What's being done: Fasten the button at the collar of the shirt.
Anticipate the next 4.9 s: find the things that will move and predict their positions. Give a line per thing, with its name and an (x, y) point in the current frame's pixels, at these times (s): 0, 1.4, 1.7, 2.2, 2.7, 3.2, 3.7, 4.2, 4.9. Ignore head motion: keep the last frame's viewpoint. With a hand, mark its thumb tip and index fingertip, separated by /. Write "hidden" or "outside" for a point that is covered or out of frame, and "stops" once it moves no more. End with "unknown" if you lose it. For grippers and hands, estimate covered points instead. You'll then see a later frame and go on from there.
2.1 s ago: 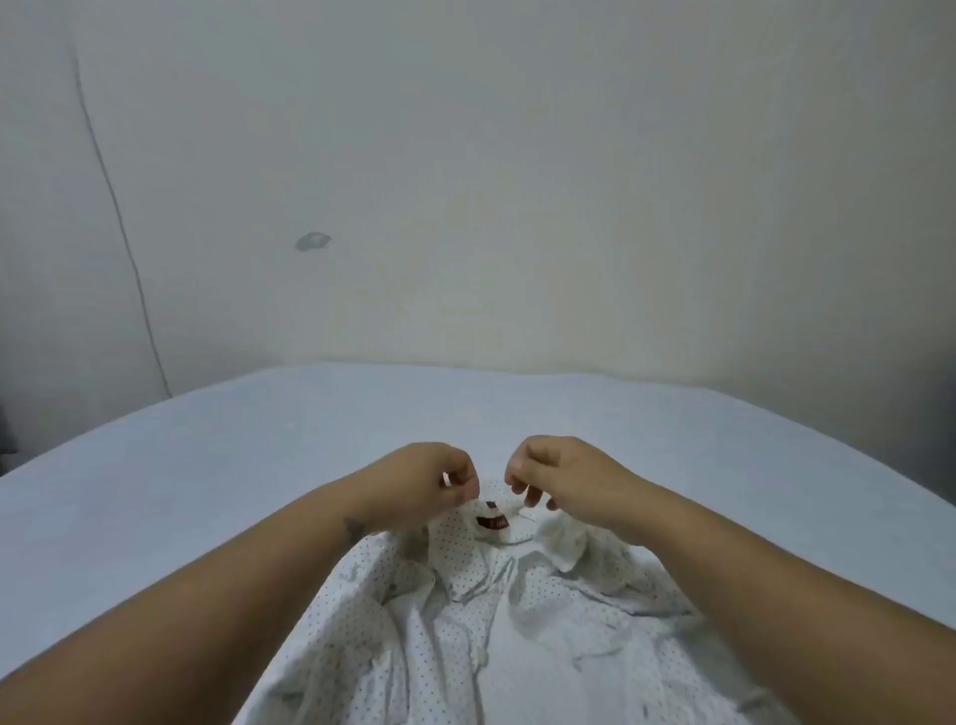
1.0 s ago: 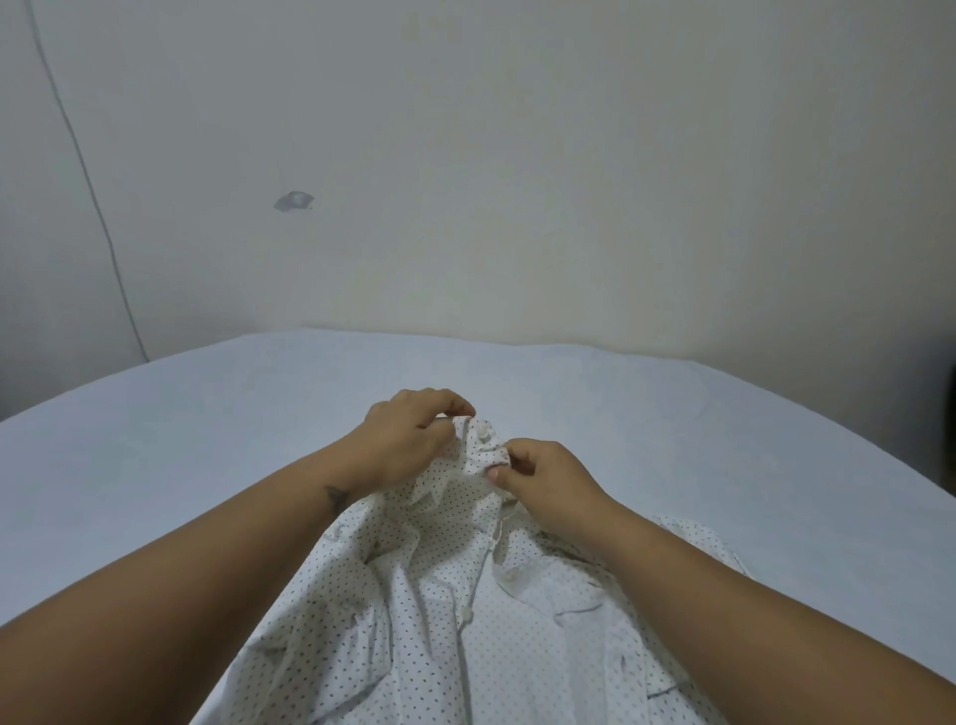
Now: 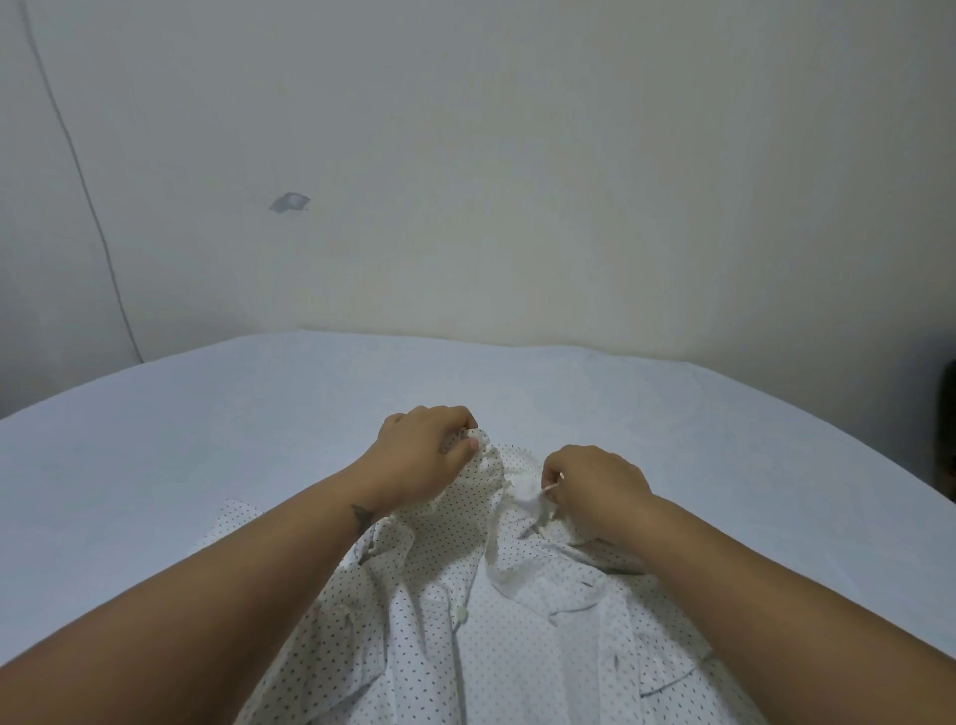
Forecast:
white polka-dot shirt: (485, 628) (489, 593) (483, 587) (475, 582) stops
left hand: (478, 430)/(477, 432) (478, 440)/(478, 437) (479, 449)/(483, 448) (481, 458)/(483, 457) (484, 468)/(487, 463) (490, 486)/(494, 466) (482, 486)/(491, 469) (482, 478)/(490, 472) (482, 474)/(479, 457)
right hand: (568, 484)/(546, 484) (497, 456)/(497, 443) (489, 465)/(489, 462) (494, 478)/(498, 473) (491, 485)/(495, 483) (493, 490)/(497, 483) (486, 491)/(493, 487) (483, 486)/(491, 474) (489, 482)/(495, 466)

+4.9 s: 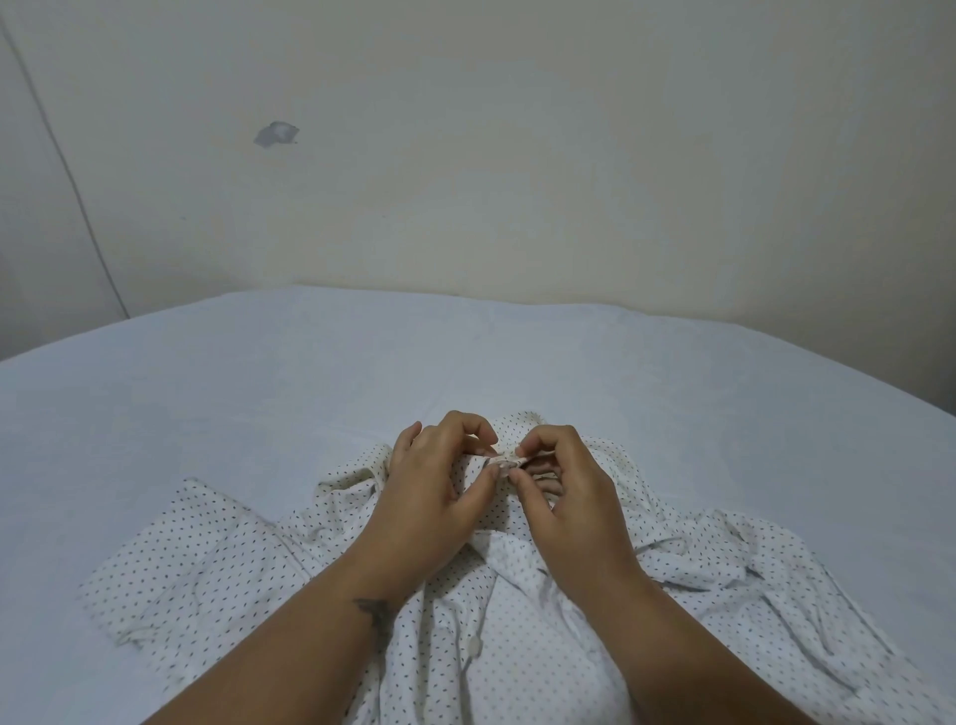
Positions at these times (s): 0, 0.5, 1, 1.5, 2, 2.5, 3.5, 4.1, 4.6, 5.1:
left hand: (502, 461)/(499, 440) (501, 461)/(498, 435) (469, 426)/(458, 414) (466, 412)/(459, 397) (486, 466)/(489, 442) (494, 483)/(483, 472) (479, 475)/(468, 507) (525, 486)/(507, 484) (473, 497)/(476, 486) (490, 467)/(495, 473)
right hand: (510, 469)/(518, 451) (516, 467)/(520, 451) (491, 484)/(496, 486) (493, 477)/(497, 484) (552, 444)/(549, 459) (542, 445)/(544, 454) (533, 452)/(538, 466) (525, 455)/(520, 471) (488, 497)/(495, 501) (517, 463)/(523, 477)

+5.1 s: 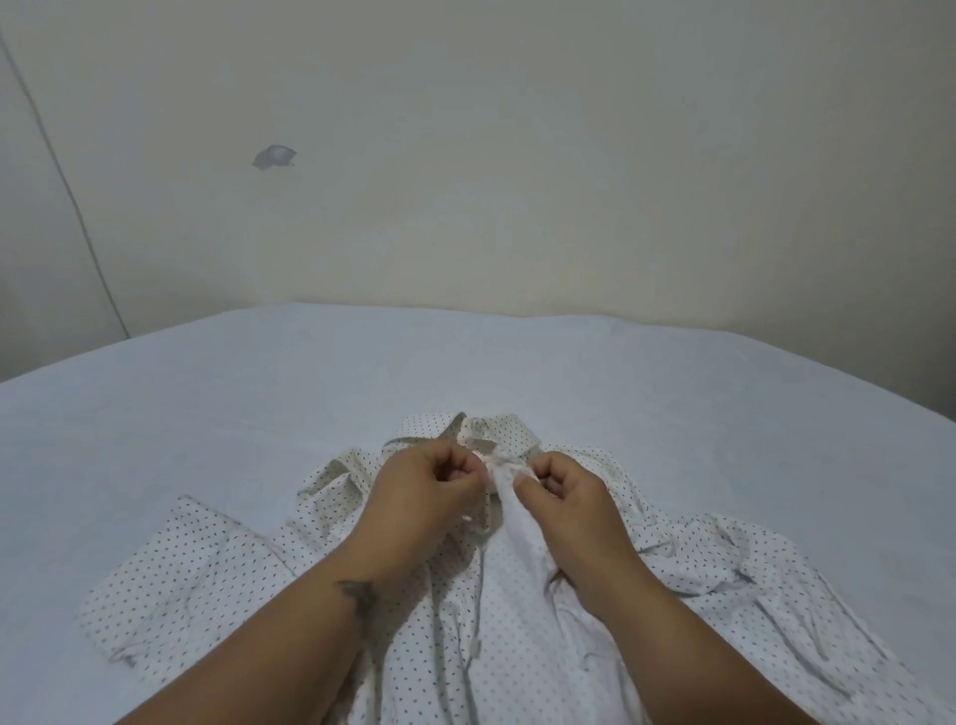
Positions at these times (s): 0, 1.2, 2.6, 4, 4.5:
left hand: (482, 477)/(486, 484) (492, 489)/(494, 488) (486, 479)/(472, 470) (462, 467)/(459, 462) (496, 537)/(486, 543)
right hand: (508, 473)/(514, 488) (498, 497)/(494, 495) (492, 492)/(496, 498) (505, 492)/(526, 518) (510, 501)/(541, 532)

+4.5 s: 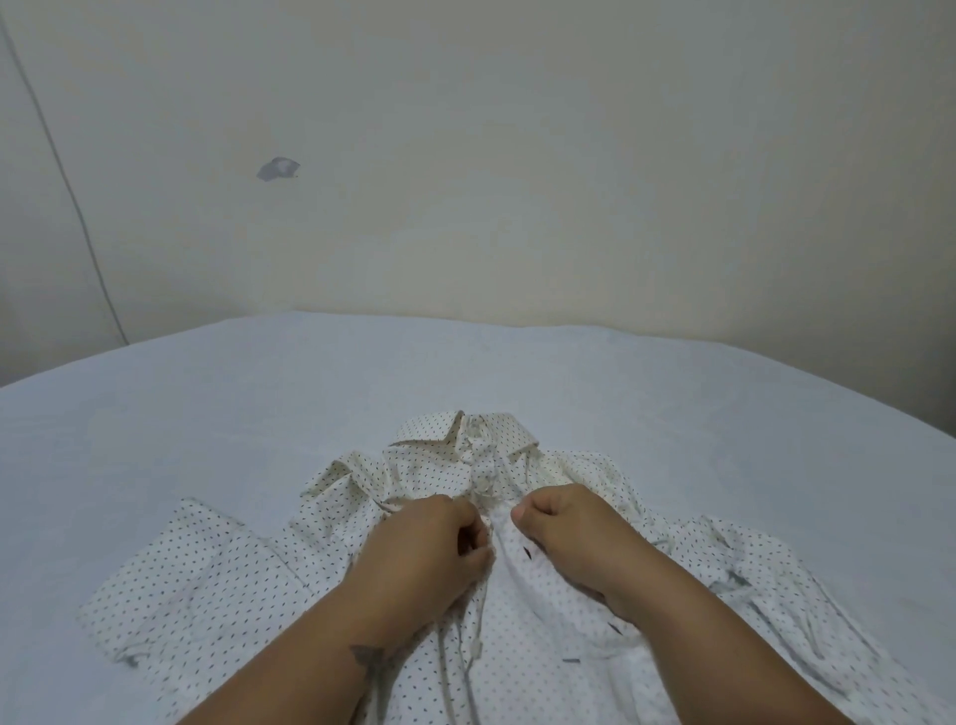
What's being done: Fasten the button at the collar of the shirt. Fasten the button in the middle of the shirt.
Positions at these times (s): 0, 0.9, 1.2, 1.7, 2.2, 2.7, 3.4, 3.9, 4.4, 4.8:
left hand: (496, 539)/(487, 545) (478, 515)/(480, 533) (489, 517)/(489, 528) (483, 517)/(485, 532) (501, 513)/(493, 514) (478, 517)/(470, 522) (477, 511)/(464, 492) (478, 494)/(477, 471) (420, 500)/(405, 487) (424, 457)/(415, 461)
right hand: (510, 503)/(541, 534) (499, 504)/(536, 519) (492, 505)/(497, 516) (502, 516)/(490, 517) (493, 533)/(491, 527) (478, 528)/(486, 529) (478, 524)/(490, 525) (505, 506)/(502, 524) (544, 489)/(560, 460) (574, 475)/(536, 483)

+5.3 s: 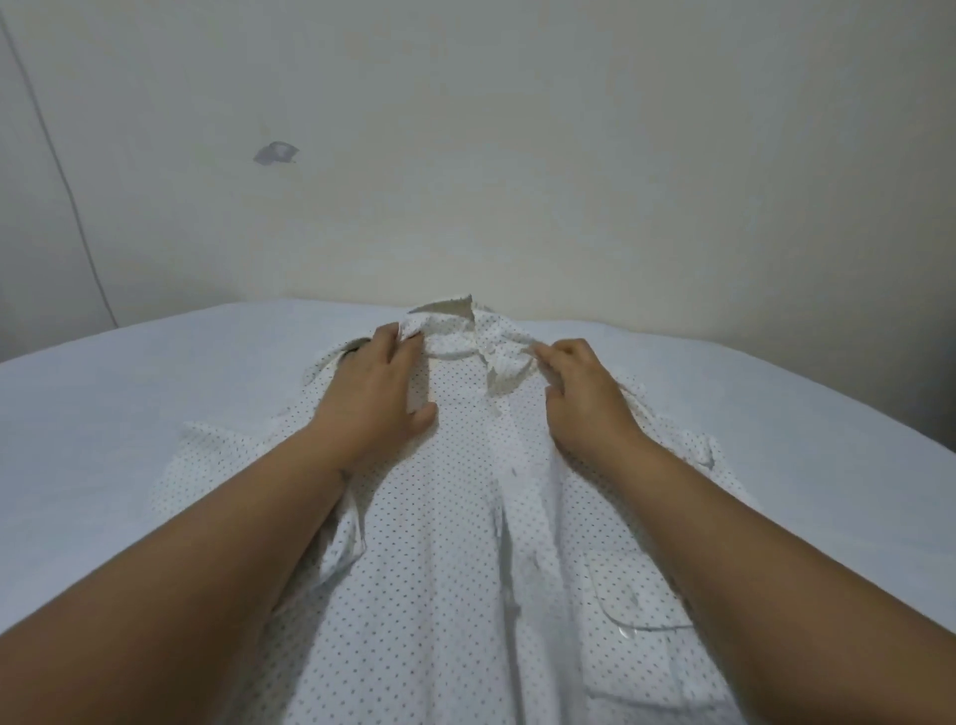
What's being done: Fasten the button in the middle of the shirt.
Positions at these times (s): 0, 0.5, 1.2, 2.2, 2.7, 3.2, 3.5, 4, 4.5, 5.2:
white polka-dot shirt: (485, 546) (488, 563) (493, 567) (495, 563) (494, 565) (493, 566) (493, 569) (491, 578) (498, 598) (500, 607)
left hand: (438, 405)/(419, 330) (415, 442)/(439, 423) (477, 514)/(478, 518) (486, 510)/(486, 516) (480, 503)/(487, 509) (471, 505)/(464, 488) (471, 496)/(463, 479) (472, 493)/(468, 490) (478, 571)/(475, 558) (458, 612)/(487, 604)
right hand: (556, 384)/(536, 343) (488, 471)/(481, 463) (509, 518)/(515, 532) (493, 519)/(492, 515) (494, 522)/(492, 522) (481, 508)/(490, 511) (481, 493)/(481, 493) (490, 511)/(493, 522) (495, 644)/(503, 621) (527, 622)/(523, 614)

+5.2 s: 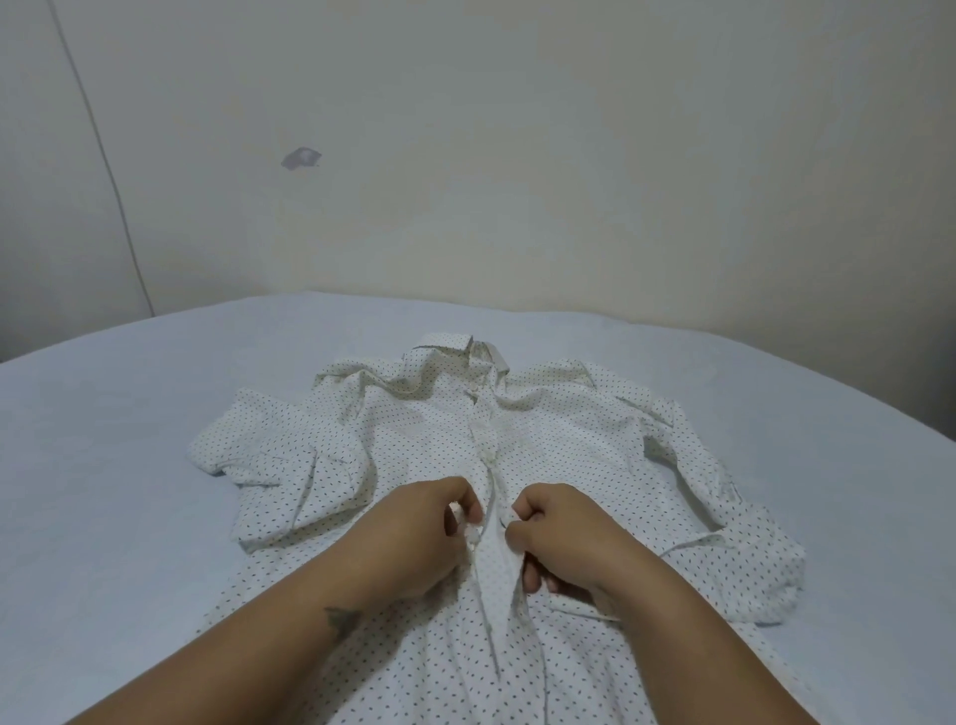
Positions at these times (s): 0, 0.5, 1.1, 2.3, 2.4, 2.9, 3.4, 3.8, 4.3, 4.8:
white polka-dot shirt: (493, 526) (497, 528) (500, 528) (496, 528) (495, 529) (493, 522) (482, 506) (475, 498) (473, 506) (472, 508)
left hand: (458, 527)/(481, 521) (486, 517)/(491, 521) (499, 523)/(497, 521) (488, 510)/(473, 498) (490, 509)/(475, 501) (444, 431)/(442, 429) (389, 375)/(381, 350) (414, 360)/(413, 361) (367, 374)/(374, 378) (425, 412)/(419, 408)
right hand: (515, 539)/(514, 536) (506, 523)/(511, 534) (513, 531)/(505, 522) (499, 519)/(501, 526) (503, 518)/(501, 525) (527, 466)/(517, 460) (521, 366)/(516, 357) (535, 379)/(547, 368) (541, 376)/(540, 382) (573, 398)/(568, 391)

